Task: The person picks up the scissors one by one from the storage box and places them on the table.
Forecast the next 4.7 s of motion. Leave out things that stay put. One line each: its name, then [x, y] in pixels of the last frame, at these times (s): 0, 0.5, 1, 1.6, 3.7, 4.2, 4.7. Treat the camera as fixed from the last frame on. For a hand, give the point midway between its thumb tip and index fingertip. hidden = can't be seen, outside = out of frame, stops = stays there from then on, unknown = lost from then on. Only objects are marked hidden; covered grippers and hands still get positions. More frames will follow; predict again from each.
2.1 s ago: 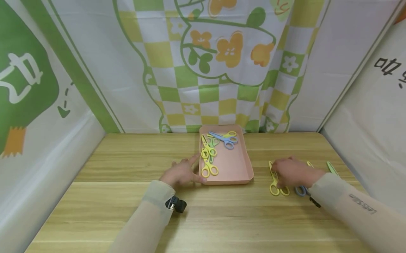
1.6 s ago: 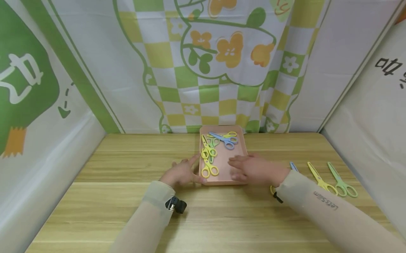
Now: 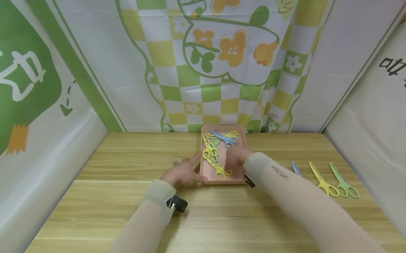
yellow scissors: [218, 168] [217, 169] [219, 167] [238, 162] hidden [363, 223] [363, 223]
right hand: [219, 164] [223, 170] [227, 162] [248, 162] unknown

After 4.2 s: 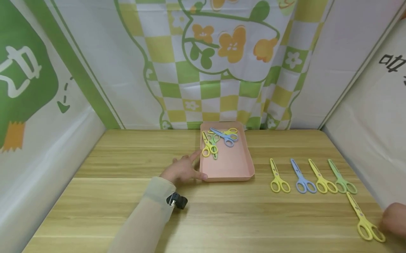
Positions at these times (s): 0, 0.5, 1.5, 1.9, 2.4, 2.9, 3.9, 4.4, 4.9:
yellow scissors: [208, 145] [208, 145] [212, 149] [214, 154] [214, 156] [218, 156] [269, 167] [266, 203] [258, 207]

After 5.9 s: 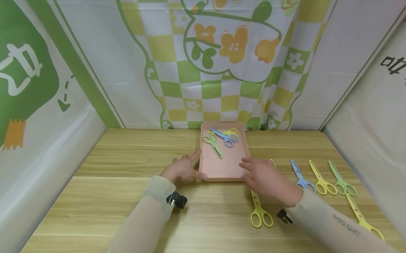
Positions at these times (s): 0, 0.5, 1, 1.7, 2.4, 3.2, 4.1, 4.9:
blue scissors: [225, 136] [225, 136] [227, 145] [231, 160] [230, 161] [251, 171] [285, 216] [285, 221]
right hand: [234, 170] [219, 154] [226, 161] [229, 152] [231, 157] [255, 173] [289, 220] [291, 227]

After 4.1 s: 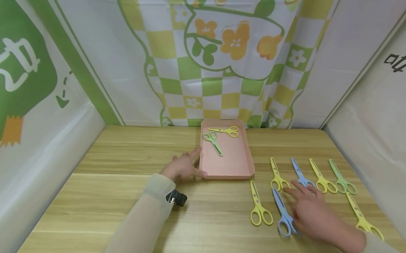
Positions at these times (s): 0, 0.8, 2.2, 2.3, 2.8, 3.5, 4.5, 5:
blue scissors: [285, 214] [286, 220] stops
green scissors: [213, 141] [213, 141] [220, 154] [221, 154] [224, 167] [231, 166] [234, 160] [246, 164]
right hand: [289, 219] [291, 226] [215, 162] [216, 163] [226, 166] [232, 161] [235, 159] [247, 164]

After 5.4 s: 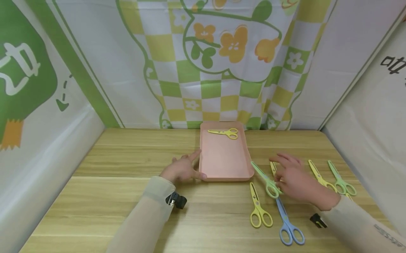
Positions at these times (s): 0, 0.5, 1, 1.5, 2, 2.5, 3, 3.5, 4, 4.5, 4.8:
green scissors: [268, 182] [305, 209] [316, 225] [314, 225] [311, 228] stops
yellow scissors: [225, 133] [225, 133] [225, 133] [225, 133] [225, 133] [225, 133] [226, 132] [225, 143] [226, 155] [228, 160] [227, 158]
right hand: [271, 183] [306, 210] [319, 225] [318, 224] [291, 145] [228, 136] [223, 144] [223, 155] [230, 164] [228, 160] [229, 159]

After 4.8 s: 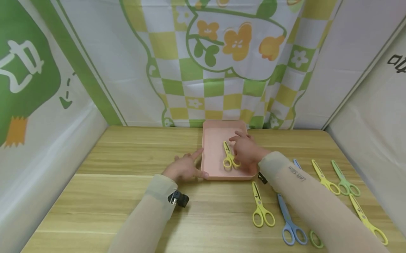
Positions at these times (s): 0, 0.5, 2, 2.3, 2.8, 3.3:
yellow scissors: [230, 157] [247, 151] [339, 217] [342, 223] stops
right hand: [232, 158] [249, 154] [341, 223] [346, 229] [342, 227] unknown

